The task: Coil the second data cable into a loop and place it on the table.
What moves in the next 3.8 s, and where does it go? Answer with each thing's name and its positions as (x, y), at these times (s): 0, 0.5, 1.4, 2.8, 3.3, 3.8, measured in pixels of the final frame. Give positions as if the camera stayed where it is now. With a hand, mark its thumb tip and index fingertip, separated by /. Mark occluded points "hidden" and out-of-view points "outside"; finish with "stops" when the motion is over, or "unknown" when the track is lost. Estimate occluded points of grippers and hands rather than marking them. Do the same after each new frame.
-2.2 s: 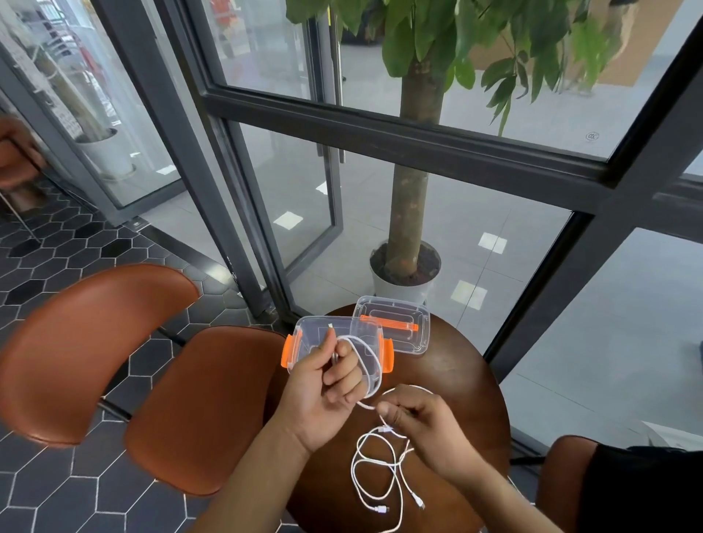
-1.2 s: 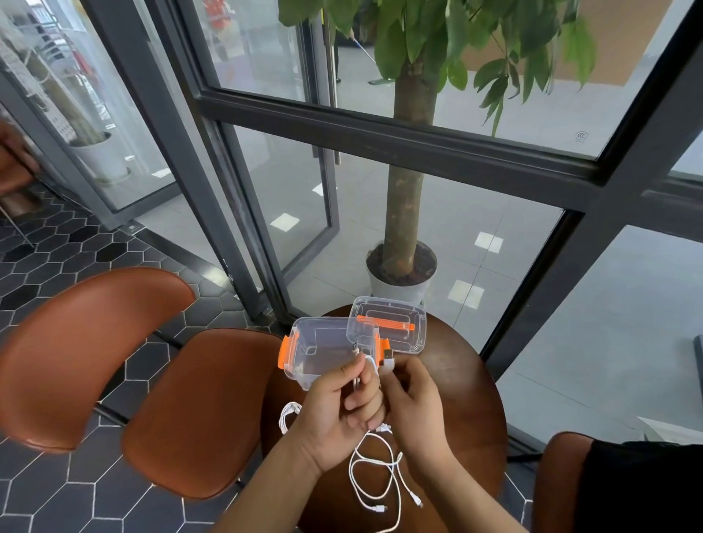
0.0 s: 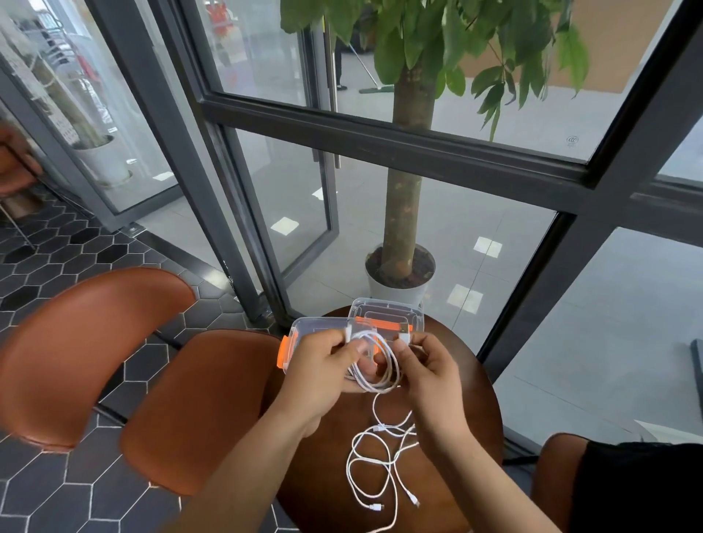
white data cable: (373, 362) (378, 378) (373, 387) (378, 383) (378, 389) (389, 394)
left hand: (359, 339)/(370, 342) (368, 348)/(376, 361) (357, 359)/(359, 379) (362, 347)/(361, 353) (366, 369)/(369, 359) (387, 381)/(388, 344)
right hand: (398, 341)/(391, 343) (394, 396)/(370, 386) (381, 382)/(389, 375) (394, 369)/(388, 364) (383, 378)/(382, 372) (397, 372)/(401, 367)

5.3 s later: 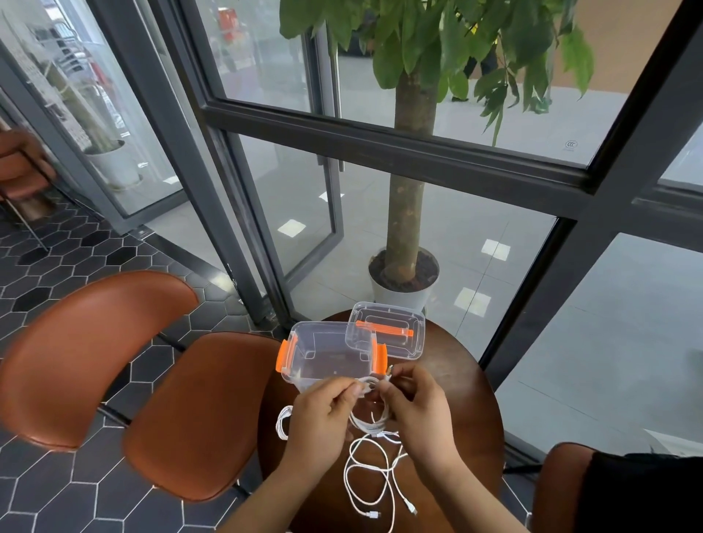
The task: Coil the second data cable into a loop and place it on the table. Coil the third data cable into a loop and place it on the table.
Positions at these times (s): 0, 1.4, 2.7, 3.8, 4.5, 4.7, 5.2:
white data cable: (370, 404) (363, 410) (327, 434) (312, 444) (318, 422) stops
left hand: (357, 385)/(368, 384) (352, 390)/(359, 389) (310, 435)/(314, 425) (302, 457)/(306, 443) (319, 441)/(320, 420) (319, 447)/(317, 428) (347, 455)/(347, 445)
right hand: (382, 383)/(388, 378) (379, 387)/(373, 385) (350, 433)/(344, 427) (330, 433)/(320, 432) (336, 420)/(334, 413) (342, 421)/(336, 412) (392, 441)/(389, 441)

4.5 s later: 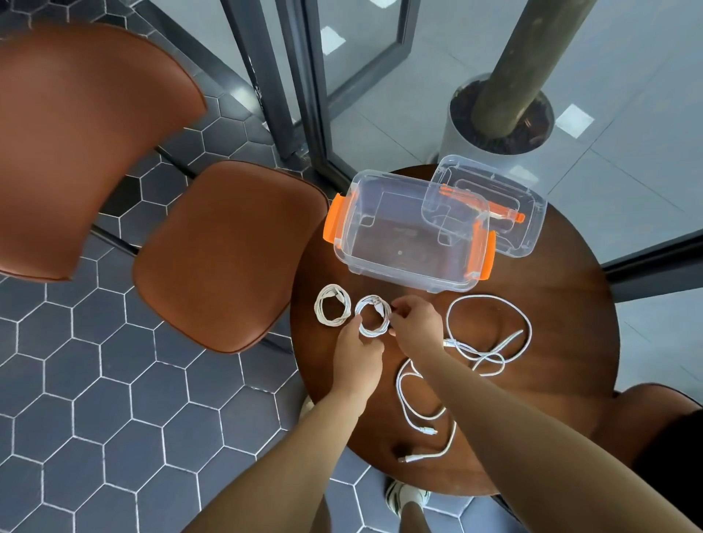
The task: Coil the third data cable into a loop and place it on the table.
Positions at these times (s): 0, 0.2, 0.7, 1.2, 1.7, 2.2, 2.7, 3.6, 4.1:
white data cable: (478, 339) (478, 339) (478, 339) (480, 349) (528, 367) (615, 357) (660, 382) (611, 303) (593, 354)
left hand: (376, 344)/(377, 314) (374, 350)/(372, 323) (416, 373)/(414, 357) (416, 402)/(401, 394) (444, 394)/(456, 377) (499, 337)/(500, 333) (598, 249)/(668, 264) (573, 313)/(587, 338) (543, 250)/(581, 246)
right hand: (396, 317)/(392, 306) (407, 322)/(400, 309) (485, 372)/(480, 371) (464, 413)/(461, 411) (467, 409)/(456, 373) (621, 359)/(640, 401) (659, 404)/(644, 406) (682, 254)/(660, 257) (633, 431)/(591, 343)

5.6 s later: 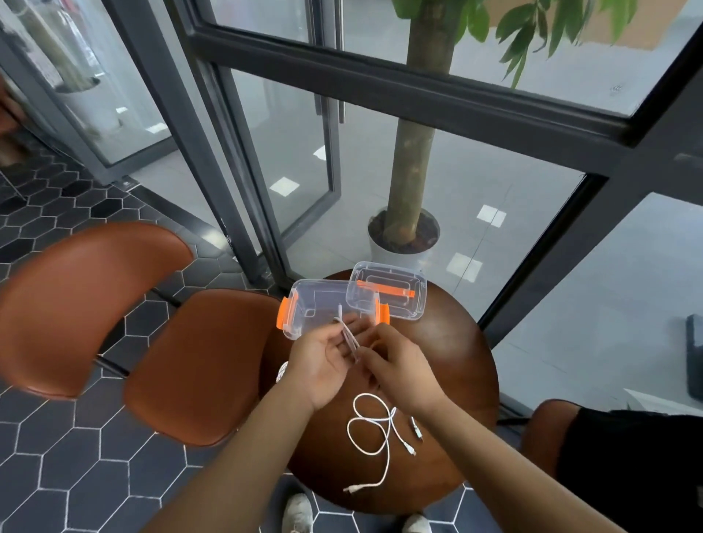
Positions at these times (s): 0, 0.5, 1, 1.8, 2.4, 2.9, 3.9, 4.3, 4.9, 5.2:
white data cable: (350, 341) (343, 367) (349, 408) (341, 381) (355, 400) (346, 386) (365, 364) (369, 373) (373, 357) (371, 354)
left hand: (344, 324)/(359, 318) (328, 327)/(341, 328) (358, 392)/(370, 409) (332, 349)/(354, 346) (362, 374)/(381, 404) (335, 340)/(373, 369) (352, 350)/(361, 352) (368, 361)/(380, 365) (385, 347)/(387, 360) (379, 344)/(384, 363)
right hand: (362, 350)/(366, 353) (379, 410)/(390, 429) (374, 359)/(385, 370) (355, 416)/(356, 418) (382, 371)/(393, 373) (370, 357)/(364, 352) (380, 363)/(372, 375) (374, 374)/(367, 367) (378, 365)/(372, 358) (375, 360)/(370, 358)

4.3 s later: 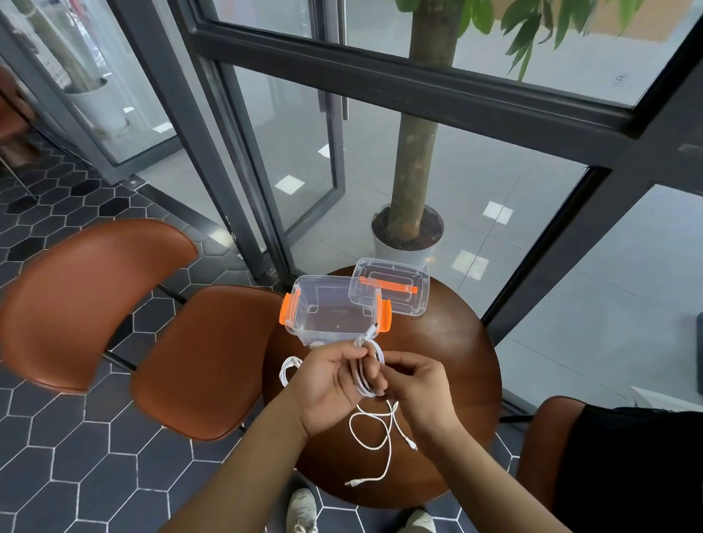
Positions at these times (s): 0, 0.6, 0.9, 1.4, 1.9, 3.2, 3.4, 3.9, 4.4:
white data cable: (368, 367) (371, 351) (370, 348) (359, 352) (367, 368) (376, 357) (381, 363) (375, 375) (376, 364)
left hand: (367, 355)/(378, 359) (383, 341)/(386, 354) (378, 338)/(382, 357) (352, 345)/(364, 341) (354, 357)/(370, 348) (361, 345)/(376, 346) (368, 351)/(380, 353) (364, 353)/(377, 355) (360, 350)/(375, 346)
right hand: (373, 368)/(366, 361) (377, 359)/(371, 352) (374, 354)/(369, 352) (367, 354)/(365, 348) (378, 358)/(370, 361) (390, 376)/(380, 366) (367, 375)/(364, 360) (364, 353)/(359, 327) (426, 313)/(419, 321)

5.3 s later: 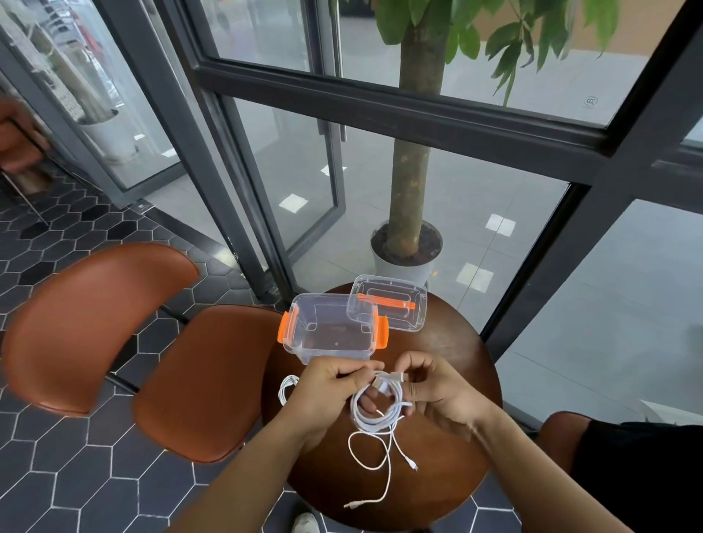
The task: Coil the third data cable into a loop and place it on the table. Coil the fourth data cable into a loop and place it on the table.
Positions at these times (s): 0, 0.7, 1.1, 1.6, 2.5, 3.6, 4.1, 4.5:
white data cable: (377, 402) (363, 399) (371, 399) (369, 392) (324, 407) (289, 427) stops
left hand: (369, 372)/(383, 368) (353, 368)/(369, 367) (361, 365)/(377, 363) (358, 380)/(368, 364) (307, 422)/(309, 396) (275, 437)/(281, 422) (274, 435)/(278, 422) (285, 441)/(289, 423)
right hand: (388, 392)/(394, 384) (386, 366)/(381, 365) (383, 376)/(384, 374) (384, 377)/(384, 372) (337, 407)/(338, 391) (308, 417)/(300, 428) (308, 413)/(301, 415) (321, 420)/(318, 417)

